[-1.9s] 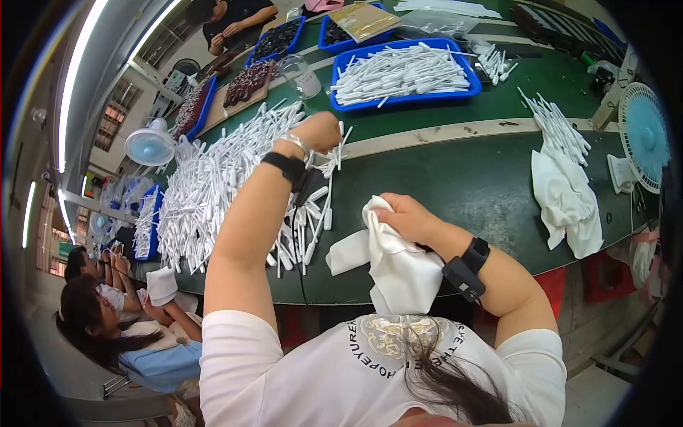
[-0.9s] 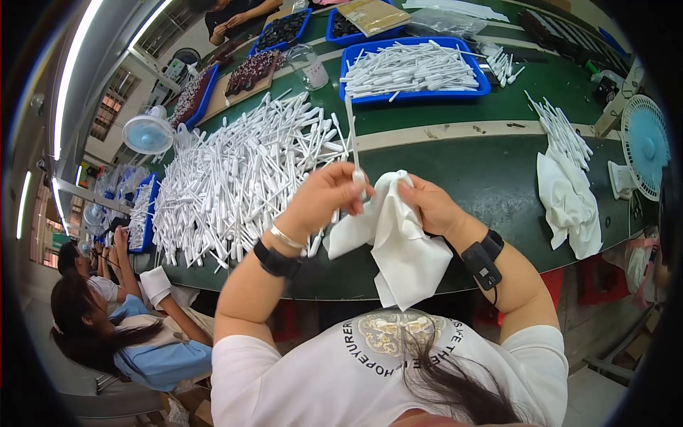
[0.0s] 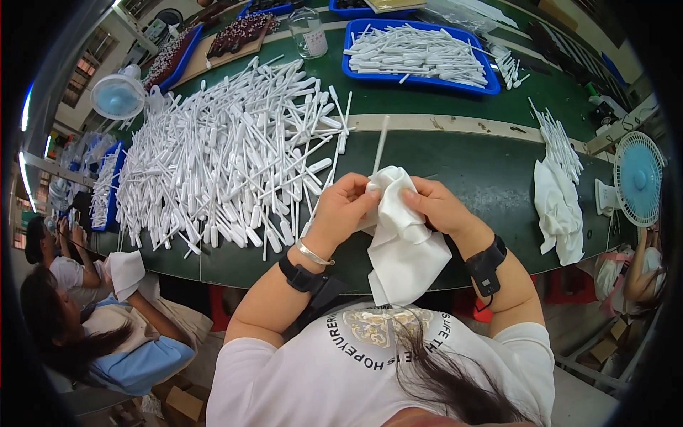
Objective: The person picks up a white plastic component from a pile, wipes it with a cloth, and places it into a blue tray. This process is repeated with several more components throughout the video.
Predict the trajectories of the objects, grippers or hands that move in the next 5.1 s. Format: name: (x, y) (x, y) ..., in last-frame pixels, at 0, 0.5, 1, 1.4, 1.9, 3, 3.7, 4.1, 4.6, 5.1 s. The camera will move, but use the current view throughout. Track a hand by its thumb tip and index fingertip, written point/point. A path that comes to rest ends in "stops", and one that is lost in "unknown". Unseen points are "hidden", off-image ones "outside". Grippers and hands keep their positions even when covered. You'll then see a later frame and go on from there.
white wiping cloth: (403, 235) (395, 236) (402, 229) (424, 210) (403, 239) (398, 258) (405, 240) (405, 251) (406, 248) (402, 245)
white plastic component: (378, 158) (407, 176) (422, 179) (394, 166) (394, 167) (364, 202) (436, 93) hidden hidden hidden
left hand: (376, 191)/(374, 189) (395, 209)/(394, 203) (388, 197)/(399, 199) (381, 197)/(391, 200) (365, 193)/(370, 188) (356, 195)/(357, 198) (436, 107)/(420, 110) (439, 73)/(442, 70) (328, 115)/(331, 118) (325, 95)/(331, 94)
right hand: (405, 189)/(388, 188) (393, 196)/(383, 189) (402, 198)/(393, 189) (452, 150)/(432, 147) (394, 195)/(391, 189) (382, 222)/(374, 212) (402, 173)/(390, 175) (386, 194)/(377, 199) stops

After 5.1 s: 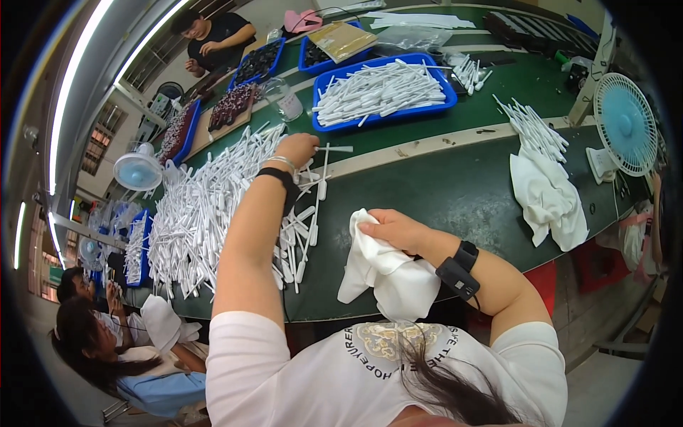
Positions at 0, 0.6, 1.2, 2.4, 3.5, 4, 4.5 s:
white wiping cloth: (386, 267) (377, 251) (381, 257) (361, 266) (376, 282) (384, 269) (381, 264)
white plastic component: (327, 149) (345, 220) (360, 208) (364, 205) (343, 233) (345, 227) (391, 111)
left hand: (307, 149)/(313, 147) (348, 247)/(353, 248) (367, 244)/(369, 239) (355, 240)/(357, 234) (338, 225)/(344, 231) (346, 221)/(349, 218) (387, 119)/(389, 111)
right hand: (360, 225)/(356, 229) (379, 198)/(361, 205) (369, 215)/(357, 215) (362, 226)/(351, 225) (358, 249)/(350, 238) (368, 214)/(357, 217) (363, 216)/(356, 220)

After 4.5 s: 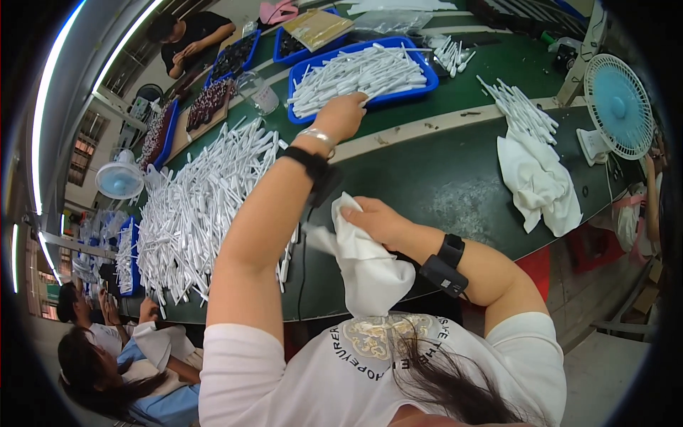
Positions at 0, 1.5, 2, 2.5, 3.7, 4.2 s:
white wiping cloth: (365, 259) (371, 262) (374, 261) (374, 248) hidden (369, 251)
white plastic component: hidden (312, 162) (329, 218) (322, 209) (469, 80) (469, 73)
left hand: (364, 108)/(365, 100) (307, 182)/(297, 182) (326, 247)/(334, 250) (324, 232)/(330, 233) (465, 88)/(462, 95) (410, 119)/(417, 118)
right hand: (343, 211)/(337, 215) (344, 217)/(340, 222) (345, 227)/(337, 228) (359, 203)/(350, 204) (333, 218)/(323, 202) (346, 208)/(344, 213)

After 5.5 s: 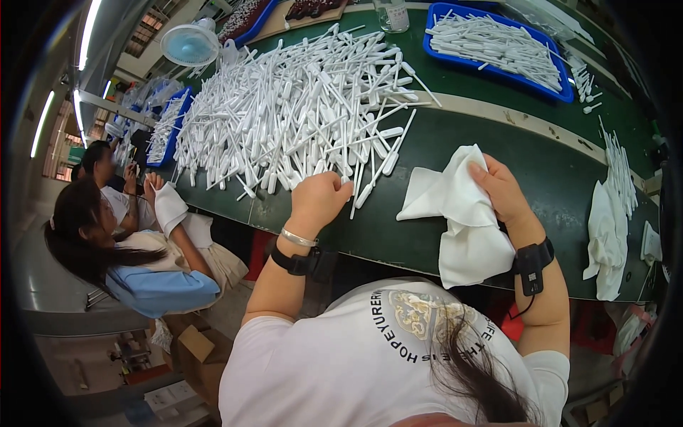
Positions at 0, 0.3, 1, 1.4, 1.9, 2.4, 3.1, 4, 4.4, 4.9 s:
white wiping cloth: (463, 217) (466, 212) (458, 210) (451, 217) (445, 211) (468, 191) (444, 221) (441, 240) (446, 237) (448, 231)
white plastic component: (345, 174) (329, 191) (418, 135) (463, 161) (476, 166) (446, 195) (438, 155) (414, 174) (409, 192) (481, 84)
left hand: (347, 185)/(335, 190) (327, 192)/(327, 201) (420, 169)/(424, 169) (449, 200)/(451, 196) (449, 191)/(457, 193) (446, 204)/(449, 202) (428, 174)/(433, 163) (417, 167)/(419, 177) (441, 190)/(442, 181) (462, 101)/(458, 104)
right hand: (472, 165)/(459, 160) (479, 163)/(465, 157) (482, 161)/(457, 157) (455, 182)/(441, 172) (460, 180)/(448, 168) (505, 152)/(493, 141) (456, 184)/(456, 172) (442, 200)/(431, 193) (451, 182)/(437, 179) (448, 176)/(439, 179)

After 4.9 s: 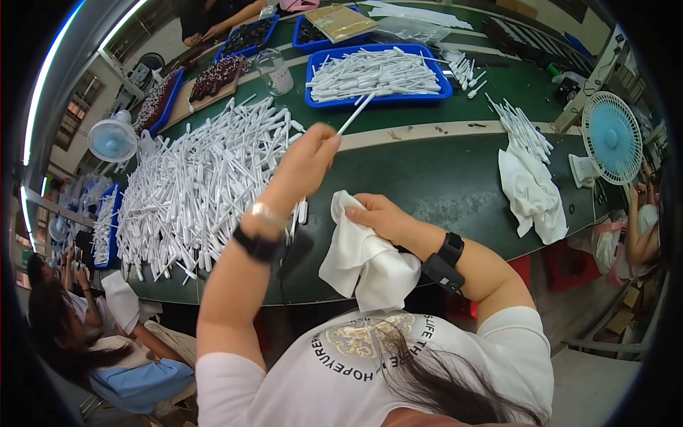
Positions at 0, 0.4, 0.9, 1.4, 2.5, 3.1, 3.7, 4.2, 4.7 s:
white plastic component: (350, 121) (326, 62) hidden hidden hidden hidden hidden hidden hidden
white plastic component: (360, 99) (360, 99) (360, 99) (360, 99) (370, 106) (365, 81) hidden hidden hidden
left hand: (336, 143)/(336, 146) (335, 77)/(339, 68) (292, 190)/(292, 187) (310, 108)/(307, 104) (363, 116)/(357, 108) (341, 59)/(342, 63) (369, 54)/(365, 50) (352, 87)/(356, 74) (352, 96)/(356, 82)

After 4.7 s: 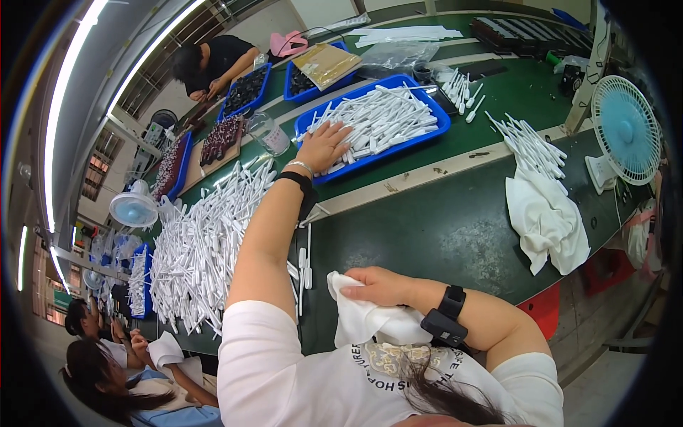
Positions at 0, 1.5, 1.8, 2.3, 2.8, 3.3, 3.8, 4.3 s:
white wiping cloth: (372, 317) (368, 313) (368, 310) (370, 314) (373, 315) (370, 280) (376, 302) (362, 298)
white plastic component: (308, 262) (308, 262) (308, 262) (308, 262) (308, 262) (326, 247) (351, 247) (357, 250)
left hand: (347, 145)/(350, 129) (335, 119)/(332, 113) (345, 133)/(345, 121) (343, 149)/(342, 132) (306, 286)/(303, 281) (317, 278)/(319, 286) (369, 288)/(369, 285) (351, 287)/(355, 283)
right hand: (343, 292)/(344, 294) (343, 293)/(343, 295) (345, 291)/(346, 292) (348, 289)/(345, 288) (350, 280)/(344, 279) (373, 235)/(360, 231) (354, 267)/(349, 259) (359, 268)/(354, 258)

